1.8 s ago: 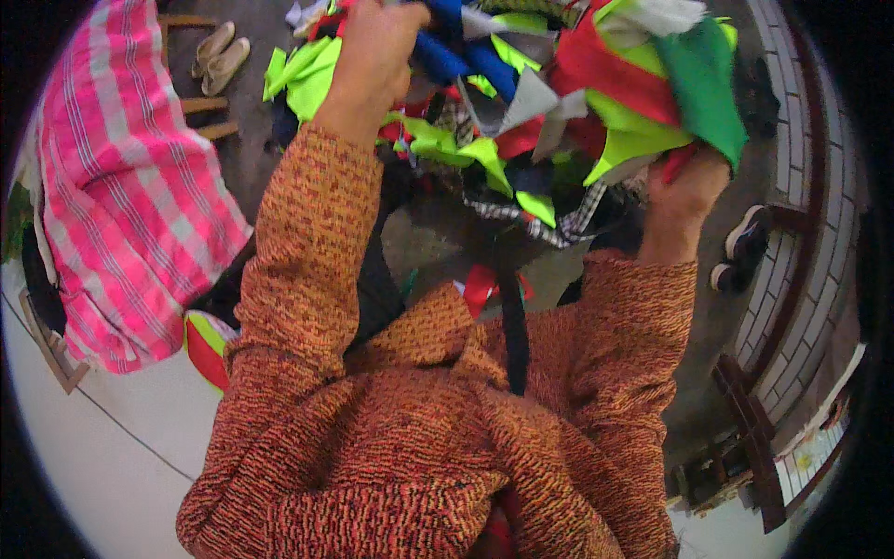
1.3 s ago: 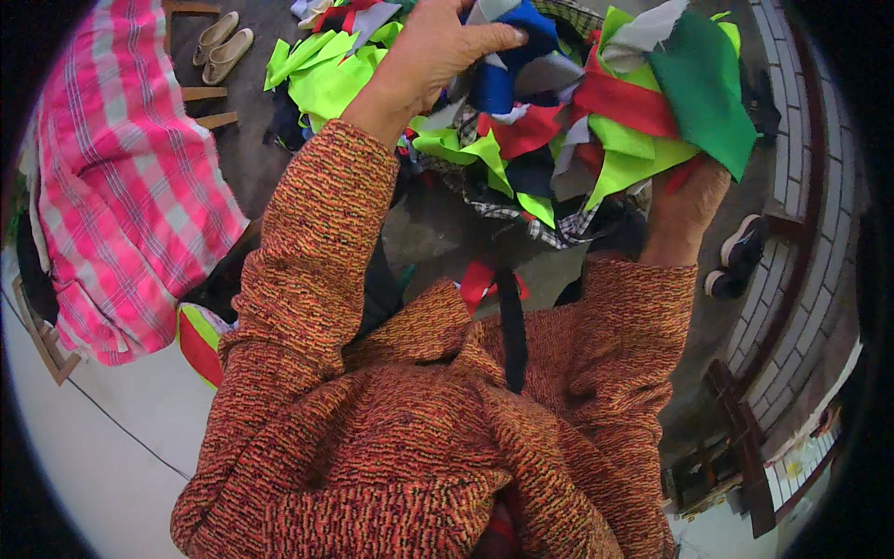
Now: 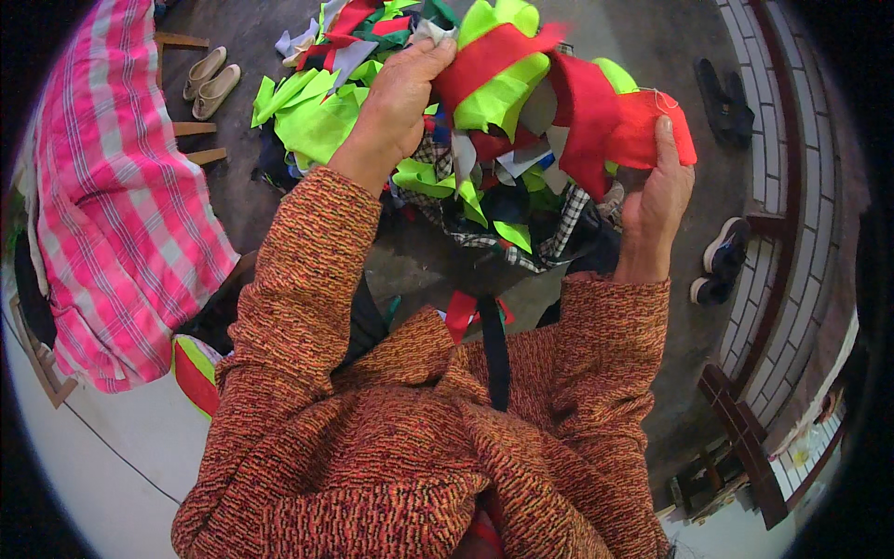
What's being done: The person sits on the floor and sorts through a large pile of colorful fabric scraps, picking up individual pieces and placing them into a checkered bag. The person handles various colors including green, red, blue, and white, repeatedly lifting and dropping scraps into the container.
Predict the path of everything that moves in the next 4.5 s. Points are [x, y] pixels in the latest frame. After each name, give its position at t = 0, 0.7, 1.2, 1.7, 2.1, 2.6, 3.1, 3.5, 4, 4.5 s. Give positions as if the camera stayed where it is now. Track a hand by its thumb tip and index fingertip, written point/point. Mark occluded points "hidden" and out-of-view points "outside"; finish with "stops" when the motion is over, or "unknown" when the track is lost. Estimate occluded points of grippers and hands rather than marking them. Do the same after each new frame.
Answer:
bunch of red, green and lime fabric scraps: [548, 87] [556, 122] [497, 128] [497, 128] [497, 128] [497, 128] [497, 128] [497, 128] hidden hidden
red fabric strip: hidden hidden [435, 162] [435, 162] [435, 162] [479, 174] [504, 207] stops
large lime green fabric piece: hidden hidden [413, 174] [413, 174] [413, 174] [413, 174] [413, 174] [452, 179] [502, 136] [626, 162]
left hand: [451, 42]/[466, 36] [500, 73]/[507, 77] [433, 22]/[451, 52] [283, 4]/[320, 12] [266, 2]/[302, 6] [272, 3]/[298, 10] [283, 3]/[306, 10] [282, 5]/[306, 9] [362, 22]/[365, 19] [502, 174]/[511, 151]
right hand: [662, 120]/[658, 108] [644, 116]/[643, 103] [612, 113]/[624, 94] [469, 155]/[475, 95] [442, 134]/[414, 117] [551, 192]/[540, 188] [444, 197]/[433, 180] [506, 190]/[495, 176] [678, 176]/[689, 160] [801, 205]/[806, 161]

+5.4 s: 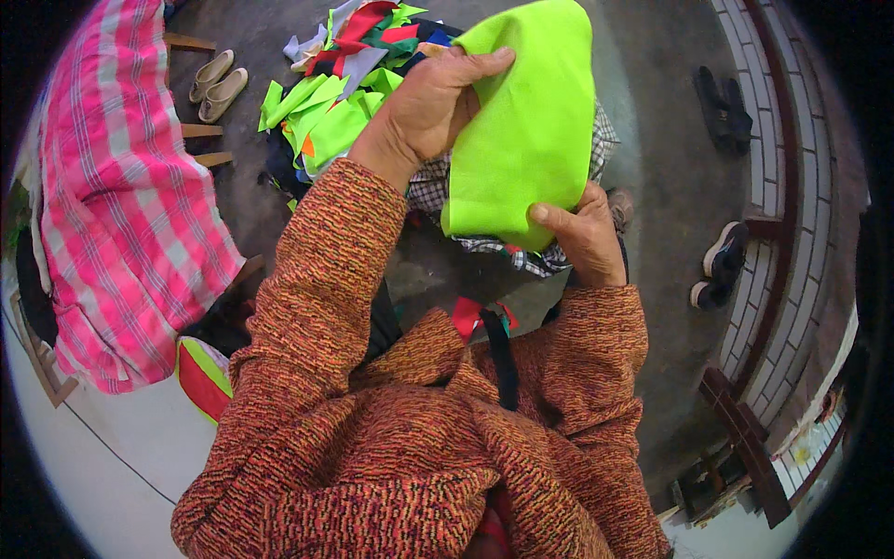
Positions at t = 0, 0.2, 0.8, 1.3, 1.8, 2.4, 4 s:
bunch of white, blue, red and lime fabric scraps: hidden hidden hidden [339, 142] [339, 142] [339, 142] [549, 135]
left hand: [505, 51]/[540, 48] [477, 49]/[488, 25] [462, 54]/[467, 25] [482, 101]/[480, 72] [335, 61]/[324, 47] [344, 168]/[326, 125] [540, 161]/[539, 125]
right hand: [535, 210]/[528, 180] [537, 219]/[525, 197] [585, 175]/[573, 149] [590, 180]/[618, 155] [591, 169]/[610, 141] [569, 166]/[581, 140] [597, 163]/[581, 136]

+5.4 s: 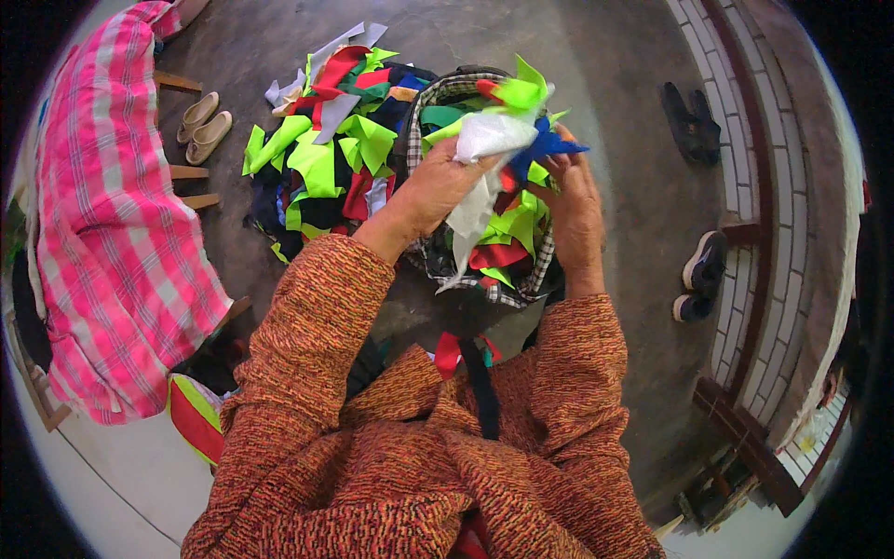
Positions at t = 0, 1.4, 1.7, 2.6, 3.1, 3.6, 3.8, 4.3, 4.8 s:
bunch of white, blue, red and lime fabric scraps: [500, 147] [497, 170] [497, 170] [497, 170] [497, 170] [497, 170] [497, 170] hidden hidden
bunch of black, lime, maroon and blue fabric scraps: [310, 175] [310, 175] [310, 175] [310, 175] [307, 164] [251, 160] [197, 175] [337, 141] [491, 161]
left hand: [502, 153]/[505, 138] [322, 71]/[326, 64] [251, 107]/[243, 102] [358, 184]/[328, 147] [318, 172]/[312, 160] [259, 147]/[239, 154] [207, 143]/[186, 148] [369, 138]/[336, 94] [475, 183]/[479, 138]
right hand: [564, 166]/[561, 136] [515, 192]/[503, 169] [489, 207]/[482, 183] [492, 236]/[488, 206] [498, 238]/[493, 208] [514, 212]/[508, 190] [505, 202]/[502, 178] [528, 181]/[492, 153] [529, 181]/[525, 170]

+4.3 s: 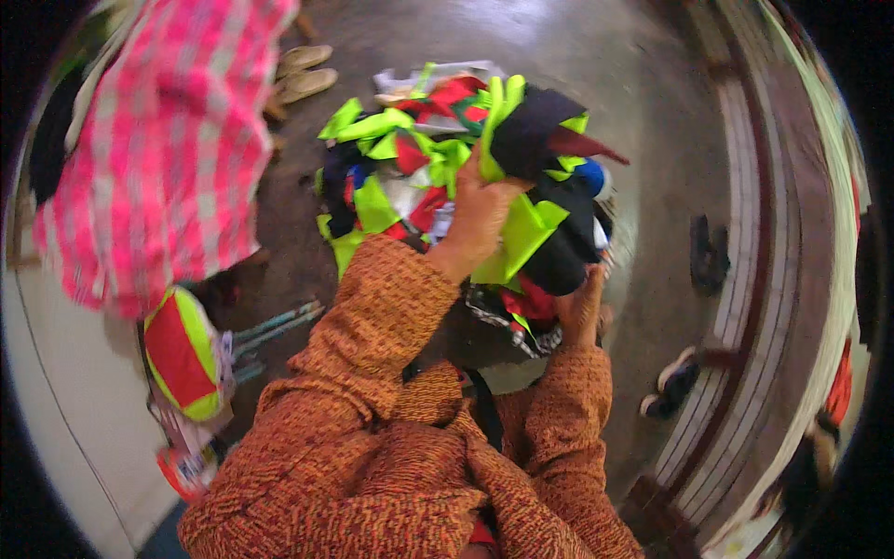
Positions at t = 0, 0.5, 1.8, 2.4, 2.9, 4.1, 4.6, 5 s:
bunch of black, lime, maroon and blue fabric scraps: [538, 175] [577, 231] [578, 224] [560, 191] [562, 183] [603, 239] [603, 265] [540, 242]
left hand: [535, 179]/[522, 132] [574, 246]/[587, 214] [556, 190]/[564, 194] [537, 139]/[548, 143] [526, 125]/[551, 124] [575, 270]/[598, 240] [543, 147]/[549, 141] [472, 93]/[476, 87]
right hand: [605, 259]/[579, 227] [600, 259]/[594, 249] [629, 270]/[637, 259] [634, 258]/[638, 256] [632, 264]/[640, 257] [564, 263]/[582, 241] [601, 246]/[627, 229] [572, 268]/[579, 249]

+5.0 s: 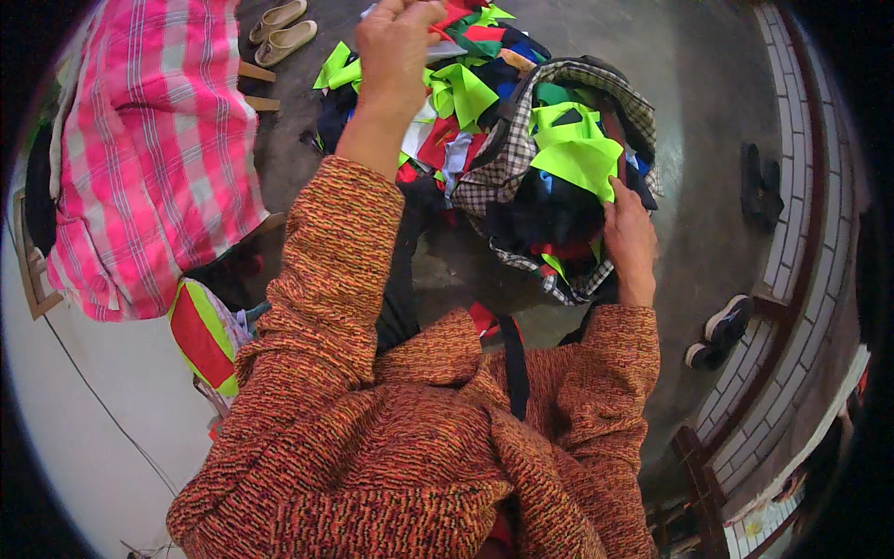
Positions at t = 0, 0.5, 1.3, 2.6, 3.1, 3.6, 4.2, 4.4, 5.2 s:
bunch of navy and lime fabric scraps: hidden [360, 141] [360, 141] [337, 74] [450, 59] stops
bunch of red, orange and white fabric scraps: hidden hidden hidden hidden [392, 76] [392, 76] [387, 83] [380, 84] [274, 38]
left hand: [435, 4]/outside [352, 75]/[350, 73] [353, 170]/[353, 189] [356, 78]/[333, 67] [435, 161]/[434, 144] [423, 116]/[403, 80] [417, 119]/[411, 104] [409, 114]/[410, 109] [231, 68]/[233, 61]
right hand: [609, 203]/[616, 179] [596, 204]/[606, 179] [610, 232]/[613, 205] [598, 242]/[598, 206] [591, 237]/[592, 205] [591, 240]/[592, 208] [590, 241]/[595, 211] [589, 242]/[592, 207] [564, 236]/[569, 203]

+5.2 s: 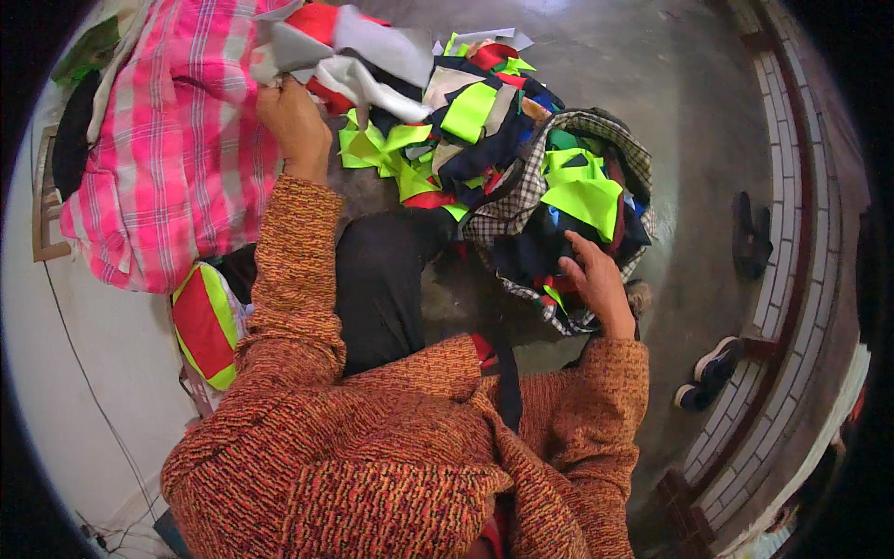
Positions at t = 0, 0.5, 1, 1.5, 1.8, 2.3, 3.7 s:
bunch of red, orange and white fabric scraps: [335, 56] [599, 126] [645, 199] [662, 201] [668, 213] [616, 209] [648, 212]
left hand: [297, 71]/[298, 66] [537, 85]/[542, 78] [605, 162]/[608, 154] [584, 131]/[591, 135] [599, 156]/[603, 157] [610, 154]/[616, 164] [556, 100]/[571, 110]
right hand: [564, 261]/[570, 233] [651, 240]/[607, 196] [688, 233]/[686, 213] [722, 254]/[717, 226] [721, 257]/[719, 232] [589, 242]/[586, 231] [700, 241]/[713, 229]

